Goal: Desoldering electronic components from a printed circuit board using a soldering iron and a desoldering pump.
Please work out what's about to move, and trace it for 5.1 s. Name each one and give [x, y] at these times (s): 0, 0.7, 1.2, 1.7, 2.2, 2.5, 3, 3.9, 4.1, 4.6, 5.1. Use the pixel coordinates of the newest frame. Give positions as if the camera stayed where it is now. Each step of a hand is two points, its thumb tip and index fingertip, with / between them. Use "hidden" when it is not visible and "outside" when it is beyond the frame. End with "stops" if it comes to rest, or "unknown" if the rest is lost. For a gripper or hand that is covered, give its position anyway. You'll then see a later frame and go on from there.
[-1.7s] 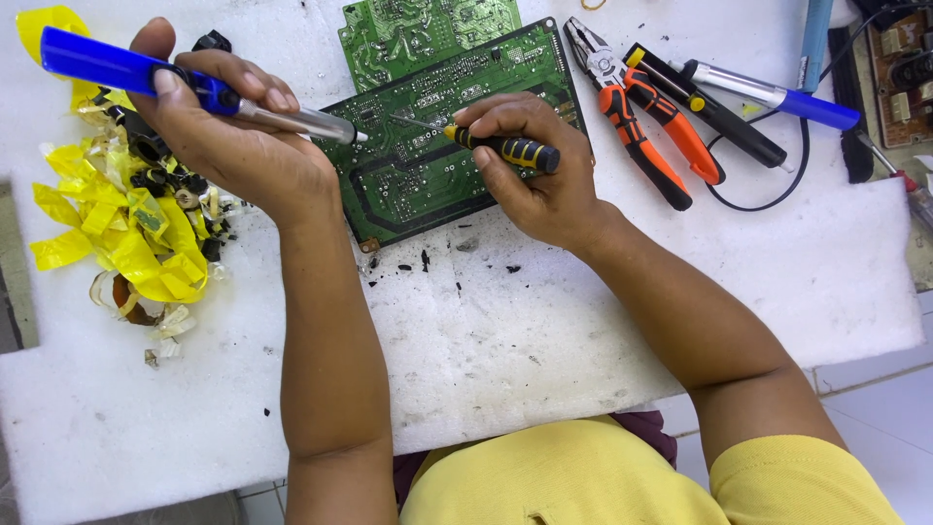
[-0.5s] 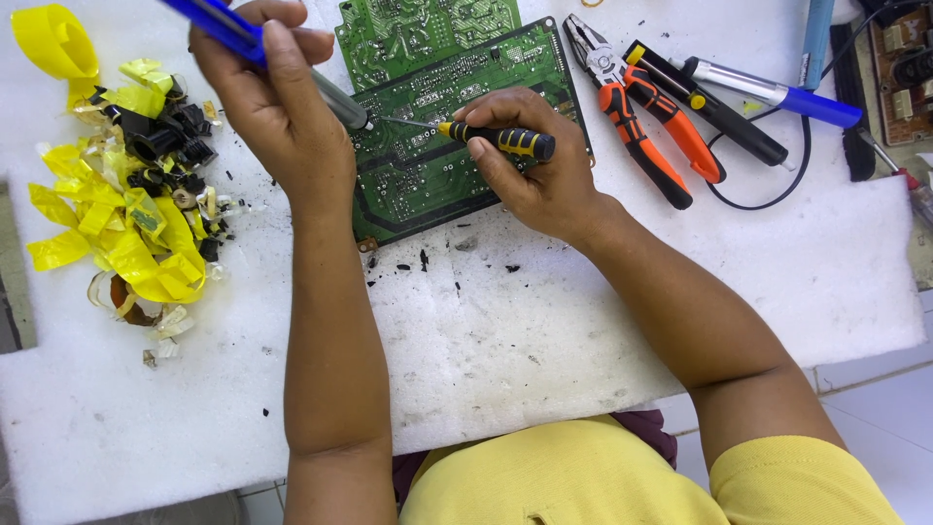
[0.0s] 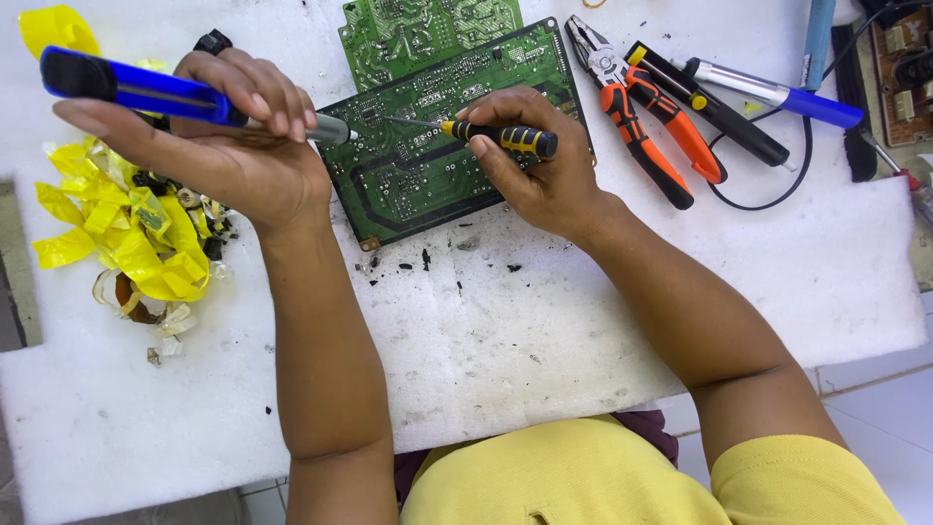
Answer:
blue and silver desoldering pump: [216, 106] [197, 103] [196, 97] [217, 88] [267, 49] [246, 71] [216, 104] [193, 94] [199, 89] [248, 57] [197, 122]
yellow and black screwdriver: [478, 133] [475, 136] [463, 145] [464, 146] [480, 127] [491, 112] [479, 135] [468, 134] [465, 139] [469, 135] [466, 143]
left hand: [96, 129]/[256, 118] [132, 91]/[217, 72] [153, 83]/[182, 44] [190, 72]/[210, 38] [290, 38]/[272, 7] [231, 67]/[261, 45] [139, 93]/[240, 72] [163, 82]/[135, 34] [174, 76]/[148, 28] [265, 38]/outside [69, 144]/[227, 123]
right hand: [477, 142]/[476, 119] [475, 147]/[473, 125] [464, 162]/[465, 137] [465, 159]/[466, 132] [479, 140]/[481, 114] [491, 126]/[492, 100] [480, 145]/[481, 118] [468, 149]/[471, 123] [465, 152]/[467, 126] [470, 148]/[472, 122] [465, 157]/[466, 130]

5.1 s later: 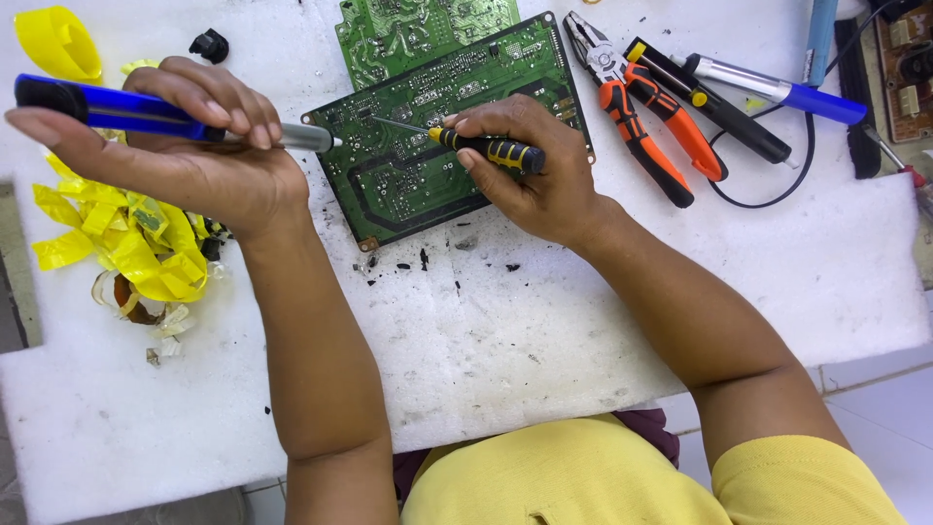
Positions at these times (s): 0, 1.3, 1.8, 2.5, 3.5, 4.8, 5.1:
blue and silver desoldering pump: [189, 122] [209, 89] [237, 55] [237, 101] [274, 84] [248, 46] [246, 64]
yellow and black screwdriver: [464, 141] [454, 143] [474, 128] [509, 120] [506, 127] [540, 99] [578, 91]
left hand: [59, 146]/[221, 123] [163, 76]/[121, 27] [261, 38]/[204, 2] [121, 102]/[267, 92] [243, 61]/[220, 4] [264, 22]/outside [245, 35]/[222, 5]
right hand: [463, 156]/[464, 129] [454, 163]/[453, 136] [472, 144]/[474, 115] [507, 119]/[510, 90] [504, 124]/[508, 91] [548, 90]/[546, 86] [595, 85]/[593, 83]

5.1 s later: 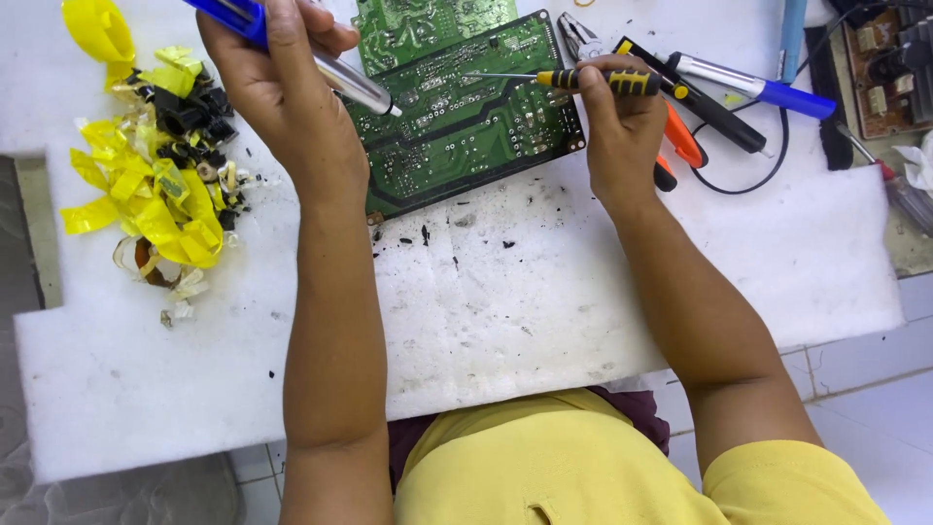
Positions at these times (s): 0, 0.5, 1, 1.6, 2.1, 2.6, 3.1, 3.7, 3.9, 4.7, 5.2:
blue and silver desoldering pump: [274, 34] [286, 74] [325, 57] [342, 60] [365, 68] [373, 60] [331, 66] [369, 57] [379, 59] [344, 66] [333, 98]
yellow and black screwdriver: [569, 79] [550, 103] [537, 116] [540, 103] [538, 101] [546, 95] [560, 98] [554, 107] stops
left hand: [276, 7]/outside [299, 53]/[273, 18] [343, 43]/[328, 6] [355, 56]/[370, 37] [369, 60]/[382, 21] [370, 50]/[415, 53] [298, 57]/[356, 37] [367, 62]/[399, 34] [412, 61]/[400, 18] [369, 53]/[340, 11] [285, 71]/[340, 72]
right hand: [584, 73]/[582, 71] [565, 95]/[563, 90] [547, 110]/[545, 105] [551, 97]/[552, 91] [547, 97]/[549, 89] [557, 91]/[558, 83] [574, 87]/[576, 84] [567, 98]/[568, 94] stops

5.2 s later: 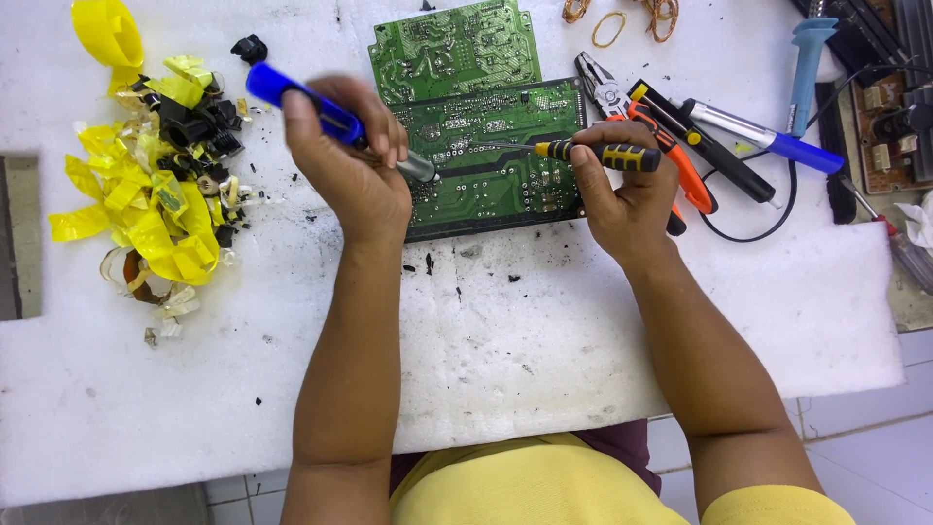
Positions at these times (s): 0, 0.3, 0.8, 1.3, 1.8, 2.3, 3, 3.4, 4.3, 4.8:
blue and silver desoldering pump: [347, 127] [376, 124] [350, 115] [387, 98] [334, 105] [369, 111] [351, 123] [383, 122] [464, 120] [414, 150]
yellow and black screwdriver: [567, 150] [564, 150] [570, 147] [569, 149] [594, 134] [582, 143] [647, 144] [620, 153] [626, 140] [627, 141]
left hand: [300, 98]/[356, 101] [364, 98]/[330, 51] [341, 100]/[311, 60] [405, 94]/[369, 43] [351, 102]/[320, 59] [337, 119]/[403, 103] [340, 111]/[318, 47] [373, 111]/[387, 79] [490, 124]/[480, 75] [346, 144]/[443, 171]
right hand: [580, 146]/[581, 141] [575, 148]/[576, 141] [581, 146]/[586, 139] [578, 146]/[582, 139] [610, 131]/[616, 122] [598, 137]/[602, 129] [660, 134]/[667, 107] [629, 143]/[636, 111] [640, 129]/[644, 98] [639, 132]/[644, 96]

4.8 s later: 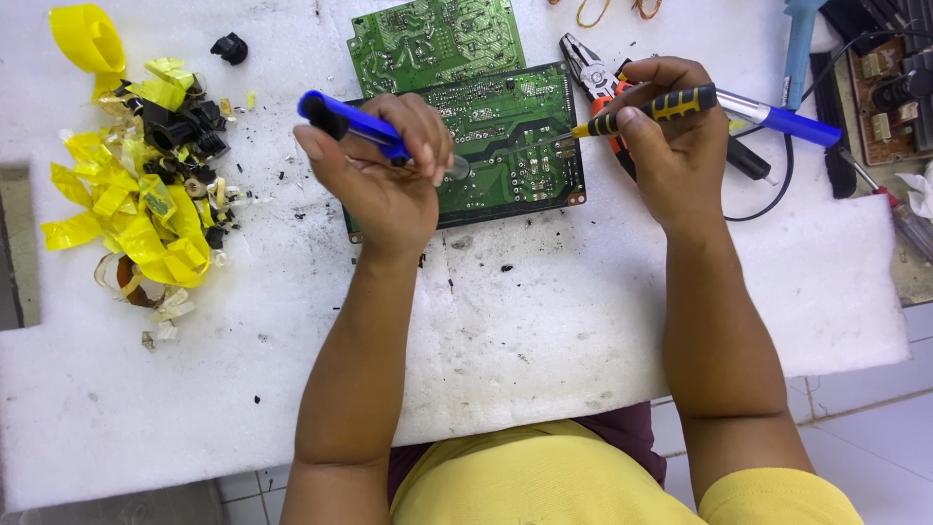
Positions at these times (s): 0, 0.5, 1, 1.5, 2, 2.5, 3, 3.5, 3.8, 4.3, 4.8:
blue and silver desoldering pump: [389, 140] [386, 121] [395, 107] [416, 105] [458, 126] [392, 137] [384, 129] [427, 127] [441, 125] [464, 124] [432, 96]
yellow and black screwdriver: [614, 122] [615, 122] [619, 118] [614, 121] [610, 129] [609, 127] [635, 118] [639, 121] [643, 120] [645, 119] [632, 126]
left hand: [318, 138]/[421, 161] [377, 99]/[361, 28] [392, 103]/[393, 54] [436, 106]/[417, 52] [487, 132]/[483, 86] [388, 118]/[406, 102] [385, 120]/[371, 63] [440, 127]/[425, 75] [459, 126]/[441, 75] [490, 123]/[449, 67] [455, 109]/[457, 55]
right hand: [625, 112]/[629, 74] [625, 111]/[629, 74] [629, 112]/[633, 75] [624, 113]/[629, 76] [614, 119]/[624, 82] [613, 117]/[622, 83] [643, 108]/[654, 64] [646, 108]/[656, 64] [651, 107]/[661, 62] [652, 103]/[665, 59] [637, 113]/[652, 63]

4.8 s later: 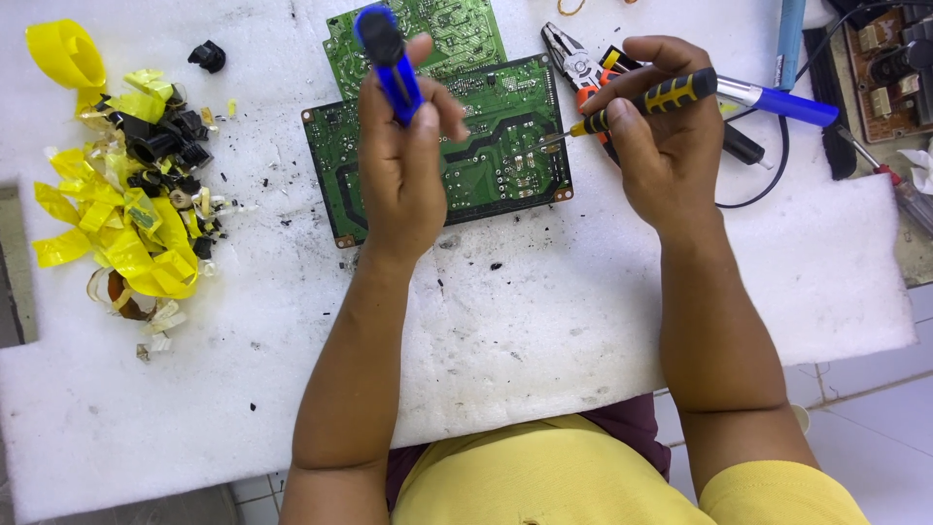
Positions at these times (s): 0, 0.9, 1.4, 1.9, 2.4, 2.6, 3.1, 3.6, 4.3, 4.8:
blue and silver desoldering pump: [404, 96] [353, 135] [406, 124] [443, 122] [407, 121] [378, 155] [378, 136] [410, 133] [479, 127] [464, 136]
yellow and black screwdriver: [612, 117] [607, 123] [608, 128] [596, 133] stops
left hand: [428, 109]/[427, 53] [338, 115]/[345, 64] [401, 129]/[411, 81] [473, 127]/[455, 74] [409, 131]/[444, 108] [324, 159]/[423, 177] [370, 115]/[320, 42] [415, 132]/[404, 76] [505, 137]/[496, 83] [496, 146]/[499, 105]
right hand: [617, 103]/[629, 50] [600, 115]/[607, 67] [599, 117]/[609, 71] [584, 125]/[595, 82] [589, 122]/[598, 80] [589, 122]/[596, 82] [587, 124]/[593, 85] [587, 126]/[595, 83] [580, 130]/[587, 87] [577, 126]/[586, 89]

